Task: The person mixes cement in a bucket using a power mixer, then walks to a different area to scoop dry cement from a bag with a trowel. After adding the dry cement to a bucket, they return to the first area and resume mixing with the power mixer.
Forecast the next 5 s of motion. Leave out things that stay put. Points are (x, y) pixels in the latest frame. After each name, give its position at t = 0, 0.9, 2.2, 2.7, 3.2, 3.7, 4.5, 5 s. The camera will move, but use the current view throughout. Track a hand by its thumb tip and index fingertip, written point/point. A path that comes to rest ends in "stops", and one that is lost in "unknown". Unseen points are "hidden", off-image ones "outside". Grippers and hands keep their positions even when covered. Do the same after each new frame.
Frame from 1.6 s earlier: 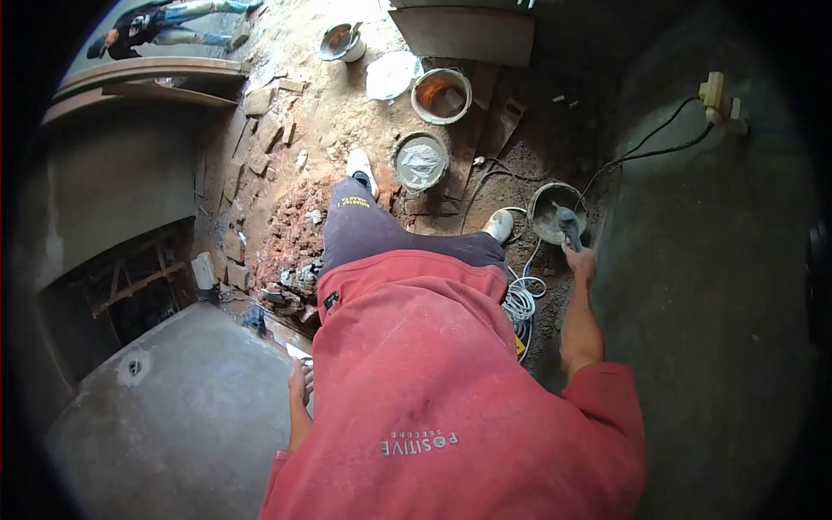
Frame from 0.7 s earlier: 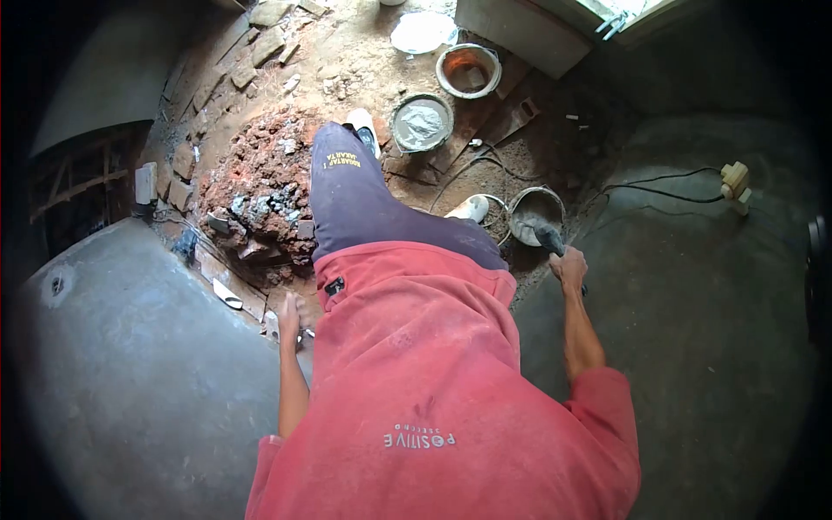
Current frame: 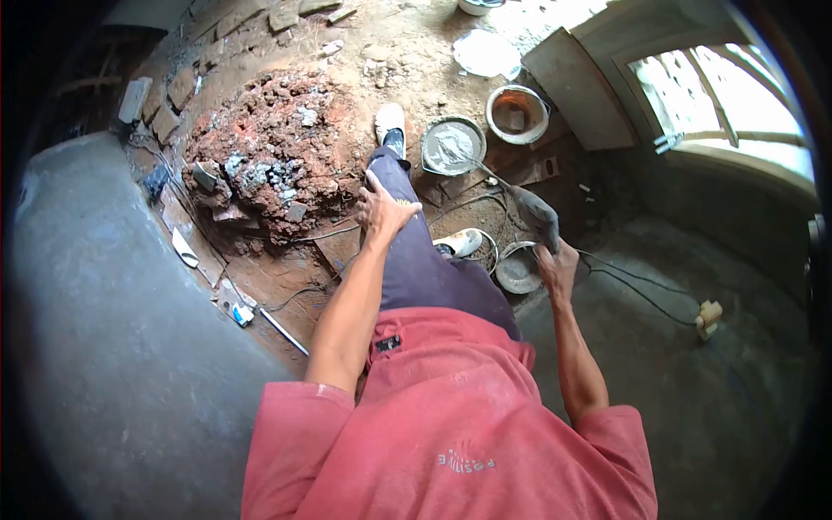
grey corded power mixer: (532, 209) (486, 145) (474, 129) (487, 138) (460, 151) (475, 135) (477, 134) (473, 143)
left hand: (417, 204)/(363, 167) (488, 232)/(480, 190) (517, 227)/(515, 217) (467, 228)/(469, 227) (431, 203)/(430, 203) (453, 201)/(446, 201) (447, 199)/(444, 198) (447, 208)/(448, 207)
right hand: (542, 241)/(546, 243) (501, 167)/(509, 170) (488, 147)/(496, 151) (503, 159)/(511, 166) (471, 170)/(478, 172) (492, 158)/(499, 160) (493, 153)/(500, 158) (484, 160)/(490, 167)

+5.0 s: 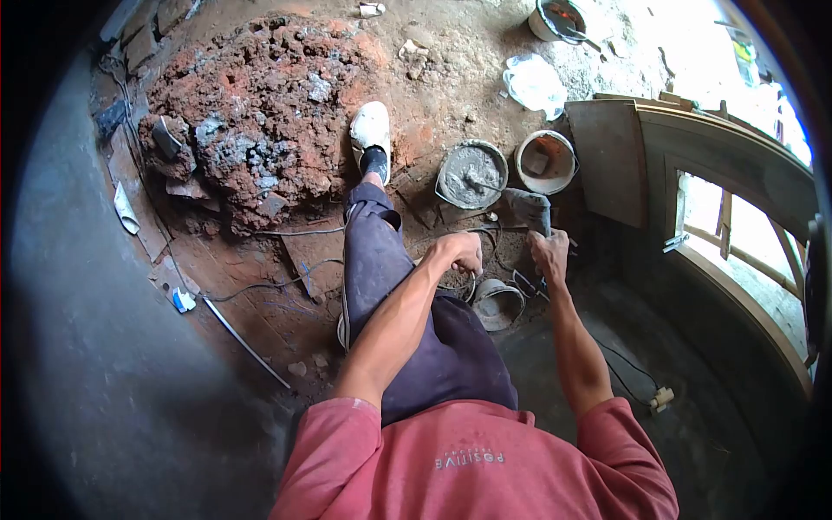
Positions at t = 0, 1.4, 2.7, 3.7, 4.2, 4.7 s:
grey corded power mixer: (526, 207) (516, 214) (511, 200) (542, 217) (534, 245) (523, 197)
left hand: (478, 271)/(475, 266) (484, 267)/(480, 265) (486, 270)/(480, 259) (495, 275)/(487, 269) (512, 281)/(496, 281) (510, 278)/(497, 273)
right hand: (533, 232)/(535, 240) (528, 244)/(533, 251) (521, 224)/(524, 225) (556, 247)/(562, 248) (554, 275)/(557, 267) (537, 217)/(542, 213)

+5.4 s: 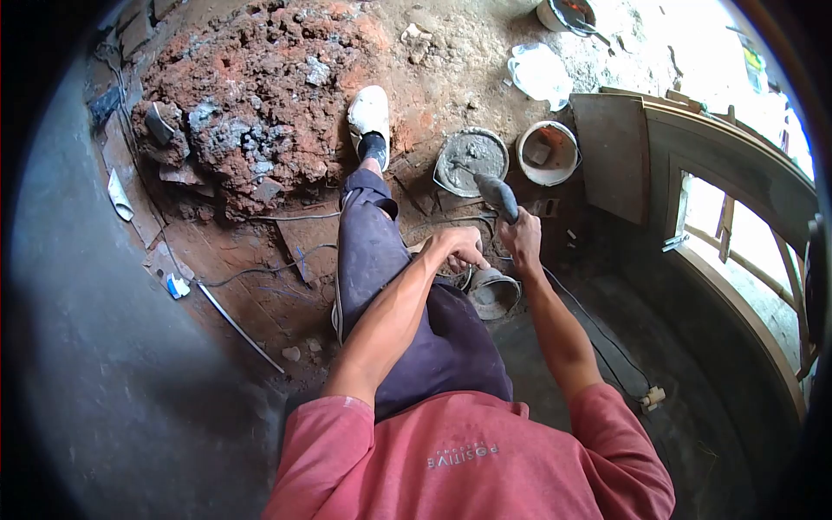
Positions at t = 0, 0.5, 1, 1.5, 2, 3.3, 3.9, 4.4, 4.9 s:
grey corded power mixer: (494, 192) (551, 209) (523, 187) (531, 216) (517, 189) (529, 190) (543, 204) (518, 189) (512, 189)
left hand: (486, 265)/(472, 260) (501, 262)/(489, 259) (499, 255)/(488, 243) (506, 266)/(488, 263) (498, 264)/(488, 256) (508, 262)/(496, 256) (508, 266)/(495, 260) (516, 254)/(494, 251) (515, 231)/(487, 238)
right hand: (505, 215)/(511, 214) (561, 243)/(565, 245) (529, 212)/(536, 218) (543, 253)/(550, 254) (525, 208)/(529, 213) (539, 218)/(543, 225) (545, 227)/(544, 237) (527, 216)/(532, 222) (522, 211)/(529, 217)

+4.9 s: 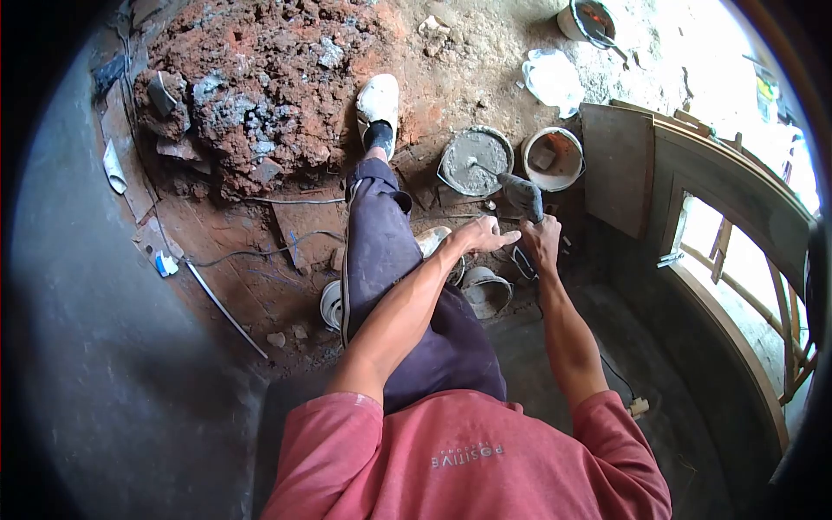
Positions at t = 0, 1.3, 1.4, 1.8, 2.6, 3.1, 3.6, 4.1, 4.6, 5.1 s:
grey corded power mixer: (519, 192) (518, 195) (519, 193) (521, 190) (519, 201) (508, 190) (510, 181) (524, 187) (508, 193) (510, 177)
left hand: (519, 235)/(489, 239) (536, 231)/(518, 230) (536, 228)/(516, 220) (540, 226)/(515, 210) (532, 227)/(510, 232) (513, 223)/(525, 197) (511, 217)/(520, 194) (527, 207)/(505, 240) (523, 208)/(502, 242) (524, 203)/(503, 225)
right hand: (527, 215)/(532, 222) (523, 221)/(529, 225) (522, 220)/(529, 221) (522, 218)/(531, 211) (526, 225)/(533, 232) (514, 213)/(521, 224) (515, 202)/(523, 212) (532, 209)/(538, 213) (516, 217)/(524, 227) (514, 201)/(525, 208)

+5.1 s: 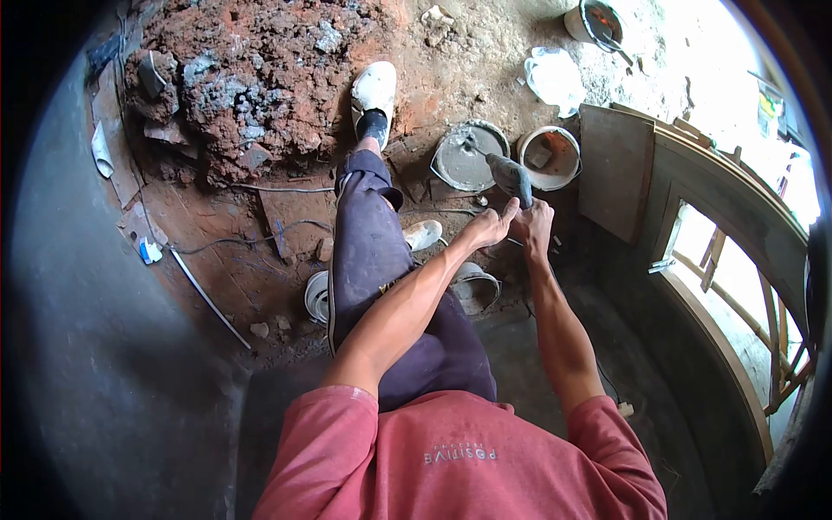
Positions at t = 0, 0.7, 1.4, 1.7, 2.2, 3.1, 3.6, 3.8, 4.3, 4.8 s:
grey corded power mixer: (507, 174) (522, 177) (519, 171) (528, 180) (523, 193) (501, 197) (505, 183) (513, 180) (522, 177) (524, 175)
left hand: (522, 203)/(497, 223) (518, 200)/(492, 235) (518, 198)/(494, 238) (519, 200)/(501, 234) (520, 202)/(501, 235) (522, 207)/(492, 240) stops
right hand: (511, 199)/(521, 207) (529, 201)/(536, 205) (530, 195)/(535, 197) (538, 201)/(543, 204) (532, 218)/(537, 222) (509, 223)/(515, 231) (509, 207)/(518, 213) (517, 205)/(524, 209) (529, 201)/(534, 206) (533, 199)/(539, 204)

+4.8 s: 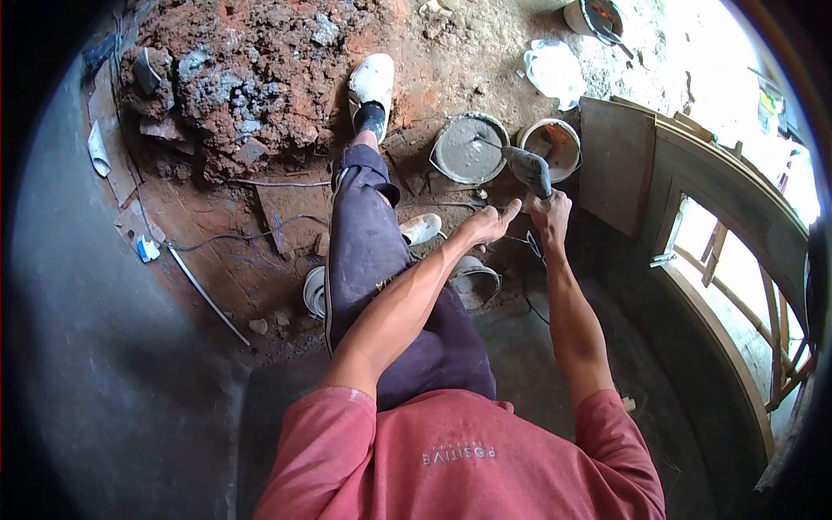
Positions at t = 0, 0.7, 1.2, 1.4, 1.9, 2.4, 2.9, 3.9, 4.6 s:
grey corded power mixer: (525, 166) (535, 182) (521, 193) (513, 192) (505, 178) (521, 171) (525, 188) (523, 167) (512, 190)
right hand: (535, 191)/(540, 196) (542, 207)/(546, 213) (527, 219)/(532, 227) (522, 220)/(527, 226) (512, 203)/(522, 215) (530, 194)/(536, 201) (533, 210)/(537, 217) (531, 193)/(537, 198) (522, 219)/(527, 222)

